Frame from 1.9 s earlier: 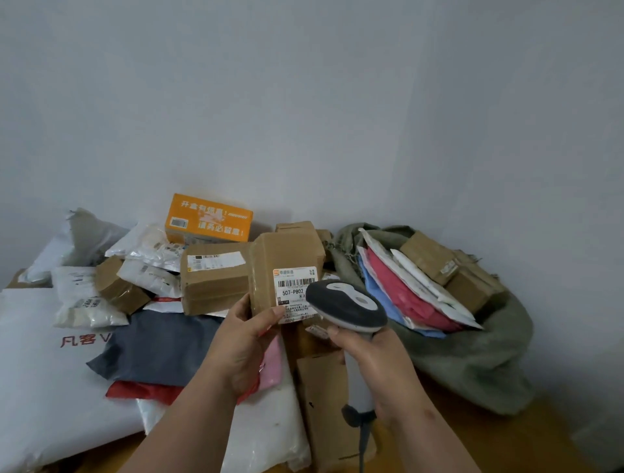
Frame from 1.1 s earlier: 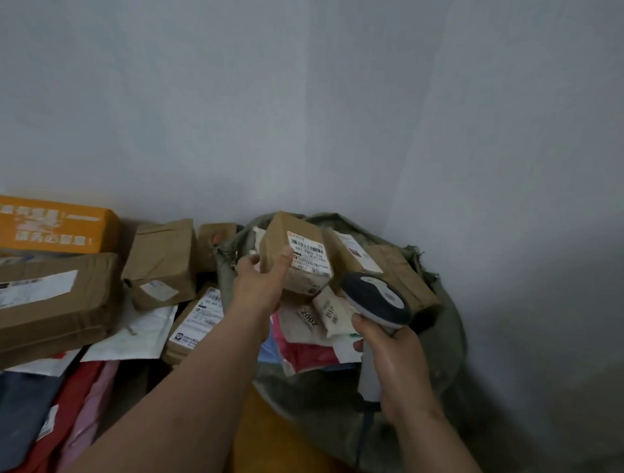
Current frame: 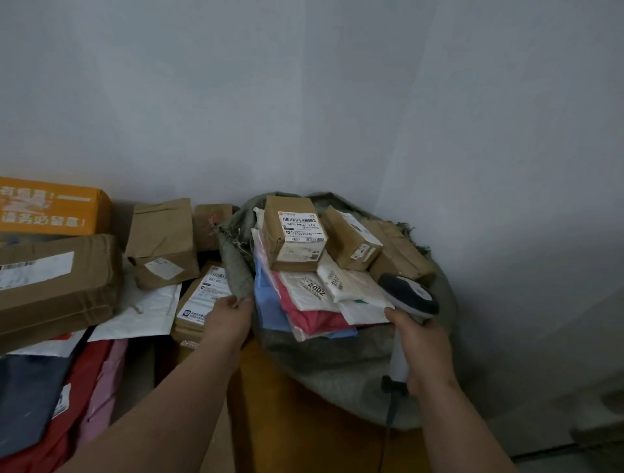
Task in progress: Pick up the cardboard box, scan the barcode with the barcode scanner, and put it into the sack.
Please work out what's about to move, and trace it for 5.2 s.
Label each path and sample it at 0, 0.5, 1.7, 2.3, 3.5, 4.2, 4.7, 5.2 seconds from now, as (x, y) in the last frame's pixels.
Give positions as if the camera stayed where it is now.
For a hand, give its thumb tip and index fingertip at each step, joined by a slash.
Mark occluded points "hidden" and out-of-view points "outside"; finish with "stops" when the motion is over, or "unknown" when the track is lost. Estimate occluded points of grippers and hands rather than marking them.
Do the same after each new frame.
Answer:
barcode scanner: (408, 302) (431, 302) (436, 320) (431, 303) (274, 314) (92, 301) (77, 284) (48, 322)
large cardboard box with 3004 sticker: (54, 288) (54, 288) (54, 288) (54, 288) (54, 288) (54, 288) (54, 286) outside
green woven sack: (336, 307) (340, 311) (340, 306) (333, 305) (353, 290) stops
left hand: (252, 299)/(239, 296) (255, 298)/(250, 296) (260, 305)/(241, 255) (350, 427)/(346, 379) (164, 368)/(165, 350) outside outside outside
right hand: (383, 306)/(397, 305) (410, 309)/(418, 319) (410, 337)/(425, 329) (399, 327)/(414, 313) (253, 334)/(258, 334) (65, 317)/(79, 307) (57, 299)/(67, 291) (14, 349)/(32, 320)

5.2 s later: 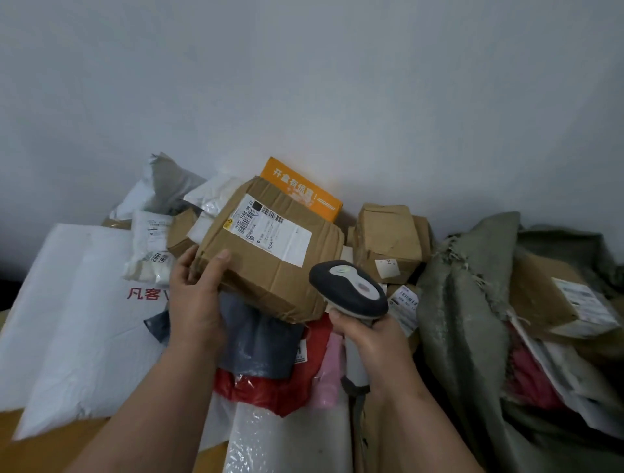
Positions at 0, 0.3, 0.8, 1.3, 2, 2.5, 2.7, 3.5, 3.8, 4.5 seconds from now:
barcode scanner: (349, 296) (309, 321) (291, 383) (341, 423) outside outside outside outside outside (570, 357)
large cardboard box with 3004 sticker: (270, 249) (246, 318) (217, 365) (248, 390) (432, 314) outside outside (620, 377) stops
green woven sack: (527, 356) (527, 356) (527, 356) (527, 356) (527, 356) (527, 356) (527, 356) (505, 362) (517, 368) (560, 358)
left hand: (228, 253)/(205, 244) (189, 264)/(167, 248) (151, 297)/(123, 274) (167, 317)/(141, 285) (353, 273)/(322, 263) outside outside/(593, 327) outside/(556, 433) outside (468, 352)/(470, 352)
right hand: (326, 310)/(335, 290) (288, 351)/(288, 333) (259, 434)/(262, 391) (306, 468)/(314, 440) (583, 440)/(618, 409) outside outside outside outside (539, 371)/(529, 379)

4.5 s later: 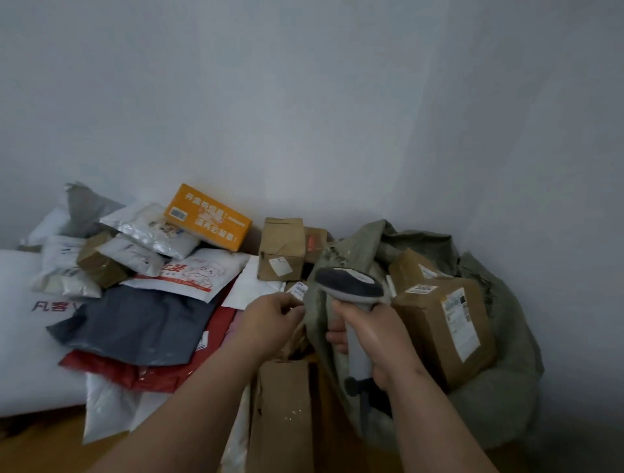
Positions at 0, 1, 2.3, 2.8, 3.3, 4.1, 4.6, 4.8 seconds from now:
barcode scanner: (350, 292) (286, 242) (244, 313) (242, 319) (293, 335) (258, 350) (298, 348) (352, 350)
medium cardboard box: (282, 248) (276, 237) (177, 282) (198, 297) (218, 286) (210, 280) (245, 279) (306, 273)
left hand: (302, 305)/(307, 306) (257, 246)/(251, 241) (89, 327)/(172, 325) (120, 323)/(169, 315) (198, 355)/(203, 316) (195, 345)/(188, 307) (220, 339)/(220, 299) (281, 321)/(261, 283)
right hand: (331, 303)/(330, 311) (270, 242)/(279, 241) (204, 323)/(228, 306) (203, 333)/(220, 313) (265, 347)/(275, 336) (233, 369)/(244, 350) (269, 354)/(285, 346) (323, 354)/(338, 348)

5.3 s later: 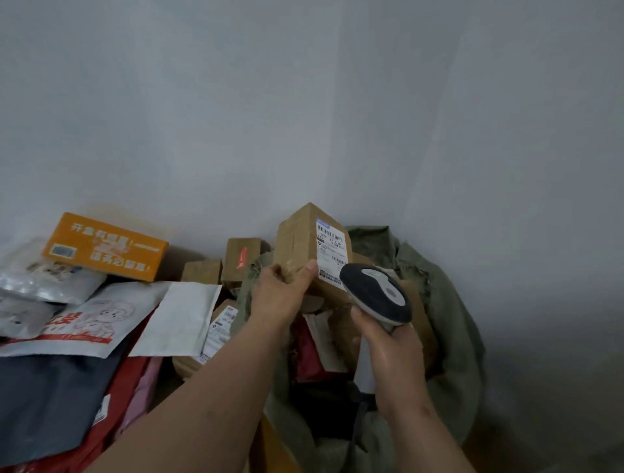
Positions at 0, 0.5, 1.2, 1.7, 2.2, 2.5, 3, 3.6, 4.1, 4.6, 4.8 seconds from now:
barcode scanner: (375, 300) (355, 280) (305, 297) (240, 325) (175, 407) (211, 466) outside (189, 454) (199, 440) (160, 472) outside
medium cardboard box: (314, 252) (313, 279) stops
flat cardboard box: (232, 466) (232, 466) (232, 466) (232, 466) (232, 466) (232, 466) outside (164, 440) (138, 406) (120, 402) (107, 405)
green woven sack: (361, 351) (362, 334) (362, 339) (348, 338) (361, 337) stops
left hand: (314, 259)/(278, 262) (275, 286)/(269, 291) (234, 297)/(237, 301) (172, 311)/(168, 303) (135, 428)/(141, 430) outside outside outside outside/(70, 450) outside/(47, 446) outside/(44, 444)
right hand: (351, 307)/(364, 301) (336, 288)/(348, 275) (284, 307)/(293, 298) (221, 333)/(233, 322) (152, 427)/(165, 419) outside outside outside/(166, 466) outside/(176, 458) outside outside

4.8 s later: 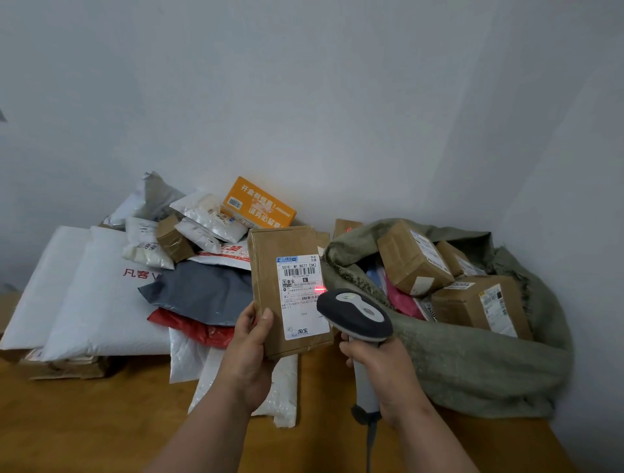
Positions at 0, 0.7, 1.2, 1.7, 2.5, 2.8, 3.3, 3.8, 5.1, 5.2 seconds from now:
barcode scanner: (355, 321) (356, 328) (387, 320) (422, 292) (389, 263) (398, 255) (368, 291) (413, 298) (490, 305) (493, 308)
flat cardboard box: (291, 292) (293, 294) (327, 285) (379, 266) (368, 246) (393, 222) (402, 246) (402, 246) (427, 290) (429, 294)
green woven sack: (450, 318) (450, 318) (450, 318) (450, 318) (439, 314) (435, 287) (440, 302) (448, 307) (440, 314) (440, 314)
left hand: (272, 311)/(268, 297) (276, 315)/(271, 301) (308, 303)/(303, 290) (373, 253)/(361, 242) (341, 246)/(336, 251) (336, 198)/(345, 197) (342, 259)/(324, 227) (346, 279)/(327, 258) (427, 298)/(414, 251) (426, 292)/(421, 257)
right hand: (338, 346)/(340, 342) (338, 353)/(341, 344) (368, 337)/(374, 344) (403, 303)/(413, 295) (373, 269)/(381, 262) (382, 255)/(390, 253) (356, 299)/(357, 295) (397, 308)/(399, 309) (466, 308)/(477, 305) (470, 310)/(481, 308)

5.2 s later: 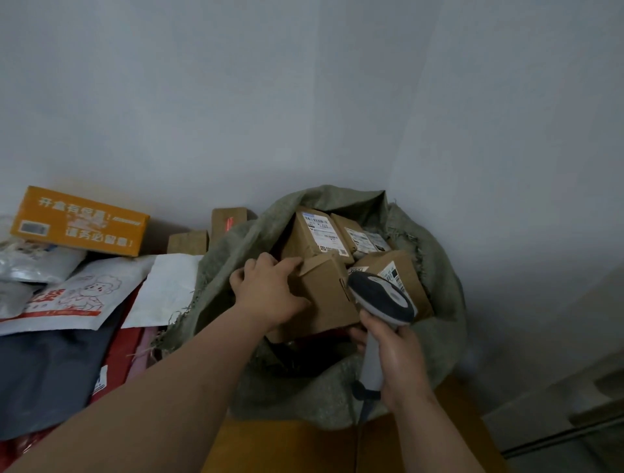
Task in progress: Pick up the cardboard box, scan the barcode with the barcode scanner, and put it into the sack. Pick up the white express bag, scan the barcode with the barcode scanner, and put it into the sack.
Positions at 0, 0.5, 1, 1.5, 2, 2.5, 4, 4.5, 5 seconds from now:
barcode scanner: (381, 303) (374, 328) (449, 325) (327, 345) (147, 346) (159, 318) (157, 287) (123, 298) (109, 301)
flat cardboard box: (316, 296) (301, 319) (325, 401) (297, 385) stops
small white express bag: (164, 290) (164, 290) (164, 290) (164, 290) (164, 290) (166, 288) (117, 278) (103, 276) (92, 277)
left hand: (310, 297)/(300, 252) (300, 304)/(308, 285) (343, 367)/(339, 365) (219, 344)/(226, 333) (39, 381)/(48, 374) (125, 329)/(130, 306) (83, 327)/(81, 308) (78, 340)/(77, 323) (67, 340)/(65, 324)
right hand: (357, 313)/(370, 304) (354, 333)/(363, 323) (422, 331)/(426, 333) (301, 360)/(309, 350) (120, 367)/(132, 372) (138, 329)/(144, 331) (126, 303)/(142, 309) (99, 320)/(103, 324) (84, 324)/(83, 328)

